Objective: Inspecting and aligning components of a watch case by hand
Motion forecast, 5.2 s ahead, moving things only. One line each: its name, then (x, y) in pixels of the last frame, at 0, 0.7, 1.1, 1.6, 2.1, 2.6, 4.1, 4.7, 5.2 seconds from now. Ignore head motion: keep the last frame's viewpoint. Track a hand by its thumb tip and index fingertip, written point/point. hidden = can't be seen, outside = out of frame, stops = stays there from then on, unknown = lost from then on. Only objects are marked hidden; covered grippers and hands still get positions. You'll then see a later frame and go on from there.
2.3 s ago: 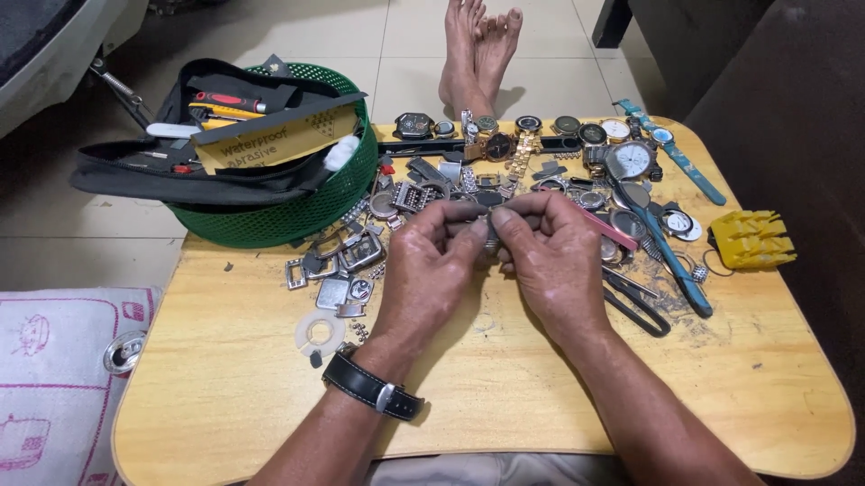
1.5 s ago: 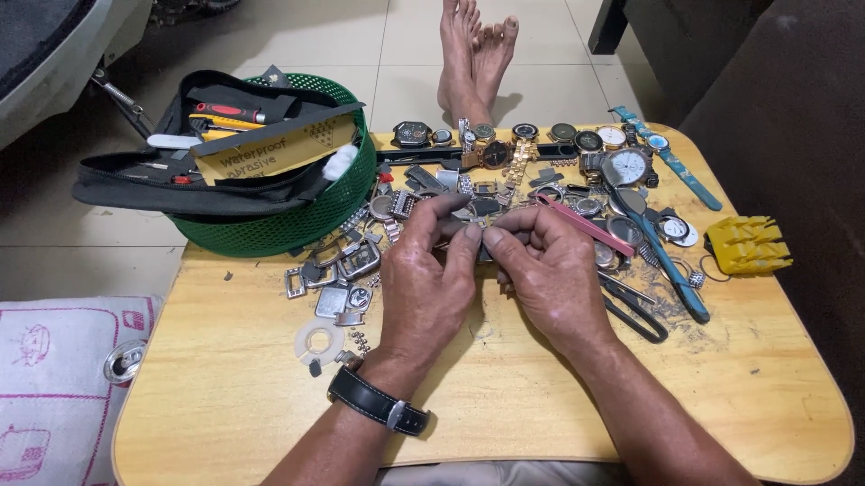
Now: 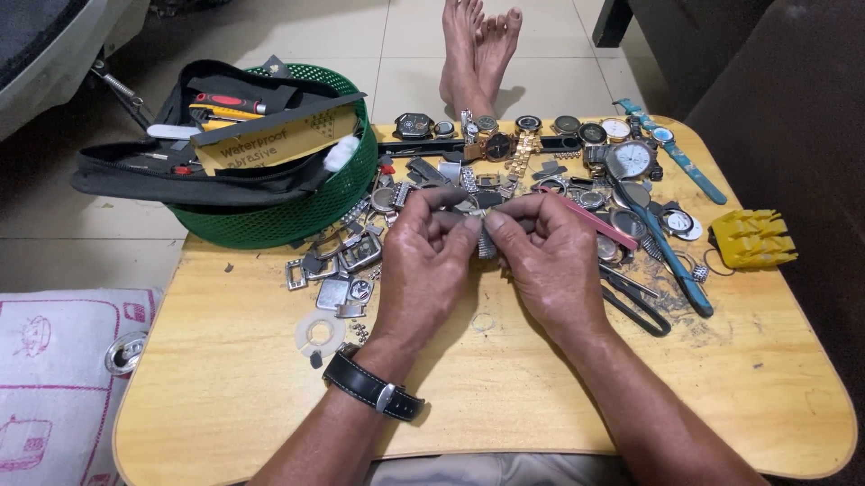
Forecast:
silver metal link watch band: (485, 240) (493, 229) (498, 232) (502, 228) (489, 237) (491, 240) (486, 242) (500, 248) (501, 244)
small dark sandpaper piece: (488, 203) (493, 206) (502, 209) (514, 212) (494, 218) (497, 220) (488, 205) (500, 218) (502, 217)
left hand: (475, 224)/(468, 195) (485, 233)/(493, 213) (492, 208)/(471, 192) (492, 241)/(499, 246) (477, 225)/(491, 236) (478, 236)/(498, 235) (473, 227)/(492, 235) (485, 243)/(501, 249) (487, 242)/(501, 246)
right hand: (492, 216)/(500, 211) (512, 212)/(520, 198) (506, 215)/(519, 191) (521, 202)/(529, 193) (498, 211)/(508, 204) (502, 205)/(506, 203) (494, 209)/(501, 209) (508, 198)/(515, 194) (510, 203)/(522, 194)

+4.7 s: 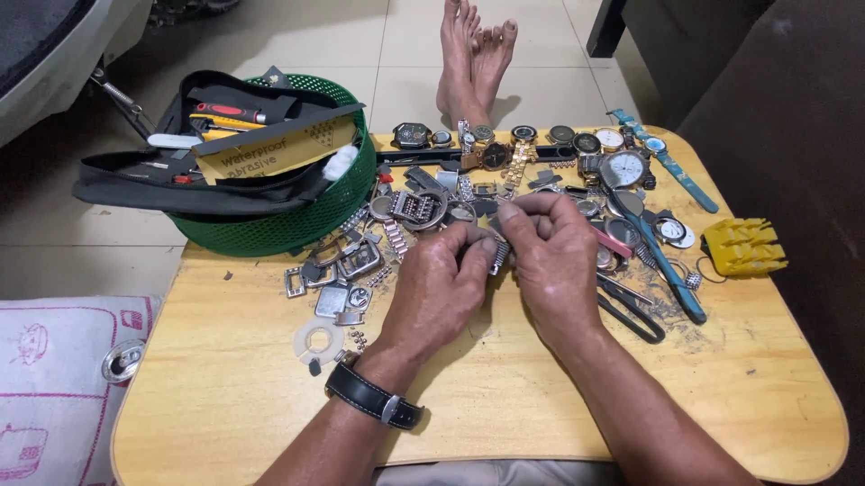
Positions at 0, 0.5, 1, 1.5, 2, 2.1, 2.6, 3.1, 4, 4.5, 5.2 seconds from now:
silver metal link watch band: (497, 254) (498, 250) (495, 242) (494, 234) (501, 221) (494, 233) (502, 224) (495, 238) (494, 243) (501, 226) (500, 223)
right hand: (505, 205)/(512, 201) (507, 210)/(518, 201) (504, 206)/(515, 197) (499, 211)/(515, 196) (489, 216)/(508, 192) (501, 210)/(516, 191) (491, 218)/(508, 194) (508, 213)/(528, 190) (512, 209)/(525, 194) (493, 216)/(514, 191) (487, 214)/(508, 191)

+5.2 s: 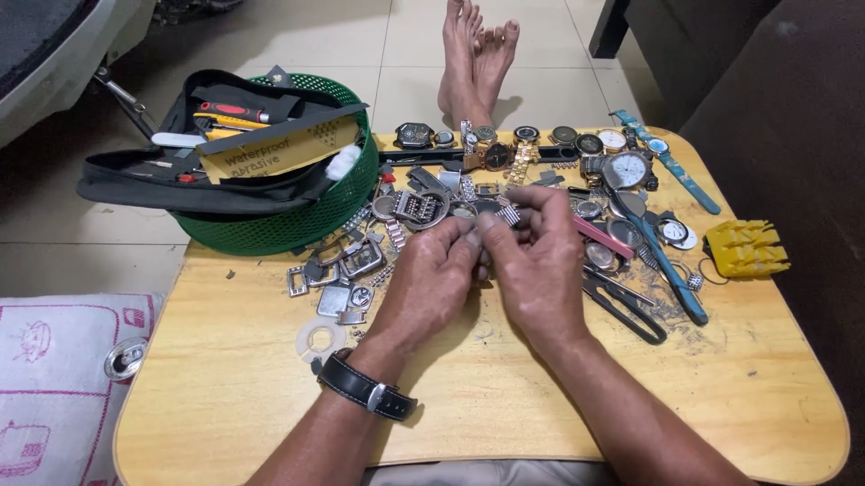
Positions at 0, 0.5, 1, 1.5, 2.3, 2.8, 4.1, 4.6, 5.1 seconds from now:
silver metal link watch band: (501, 221) (503, 224) (497, 234) (504, 223) (503, 222) (493, 235) (483, 236) (489, 237) (482, 238)
left hand: (472, 240)/(497, 247) (476, 247)/(496, 254) (490, 248)/(503, 249) (479, 246)/(500, 252) (477, 243)/(500, 245) stops
right hand: (488, 213)/(510, 190) (492, 209)/(515, 189) (497, 201)/(503, 193) (497, 212)/(511, 191) (499, 203)/(515, 184) (508, 199)/(523, 182) (495, 207)/(508, 196) (510, 208)/(517, 193) (479, 222)/(481, 208)

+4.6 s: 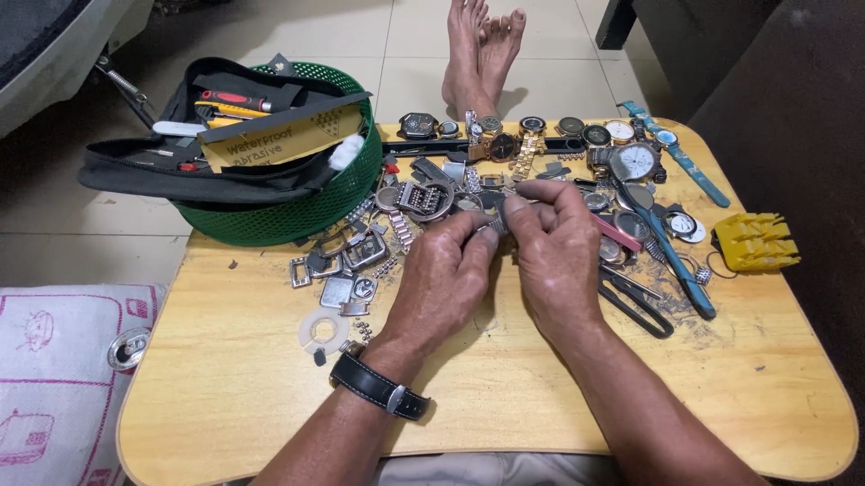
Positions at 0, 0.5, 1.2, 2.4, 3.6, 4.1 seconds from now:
right hand: (515, 200)/(521, 185) (483, 215)/(485, 200) (519, 202)/(527, 182) (496, 209)/(509, 181) (510, 201)/(522, 185) (514, 203)/(527, 185)

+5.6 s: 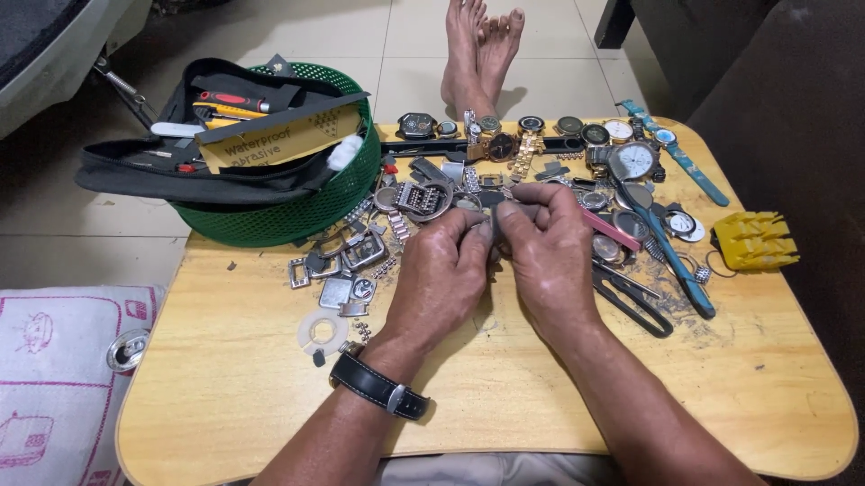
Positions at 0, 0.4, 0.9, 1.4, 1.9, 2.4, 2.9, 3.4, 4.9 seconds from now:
small dark sandpaper piece: (496, 216) (502, 211) (484, 217) (502, 218) (505, 209) (513, 200) (490, 211) (491, 204) (508, 202)
left hand: (482, 231)/(501, 233) (482, 229)/(499, 232) (477, 230)/(498, 230) (483, 241)/(510, 234) (484, 234)/(506, 231) (478, 224)/(499, 233) (469, 214)/(486, 210) (490, 235)/(510, 234) (490, 242)/(508, 255)
right hand: (503, 207)/(514, 188) (514, 197)/(521, 184) (486, 210)/(495, 200) (509, 203)/(517, 191) (519, 200)/(531, 184) (510, 202)/(528, 175) (505, 194)/(499, 188) (497, 194)/(513, 185) (512, 186)/(523, 180)

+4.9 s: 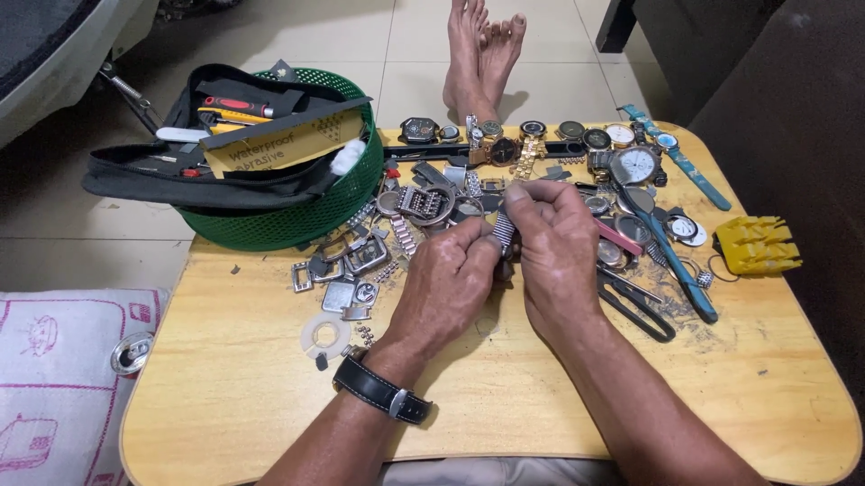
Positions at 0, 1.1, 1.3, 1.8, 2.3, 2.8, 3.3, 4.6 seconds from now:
silver metal link watch band: (503, 231) (492, 221) (478, 222) (486, 233) stops
small dark sandpaper piece: (508, 204) (500, 210) (488, 211) (488, 218) stops
left hand: (490, 243)/(508, 256) (505, 240)/(496, 229) (482, 234)/(484, 228) (479, 232)/(498, 232) stops
right hand: (511, 188)/(522, 182) (504, 192)/(514, 183) (488, 200)/(498, 196) (496, 204)/(502, 204) (498, 205)/(504, 208) stops

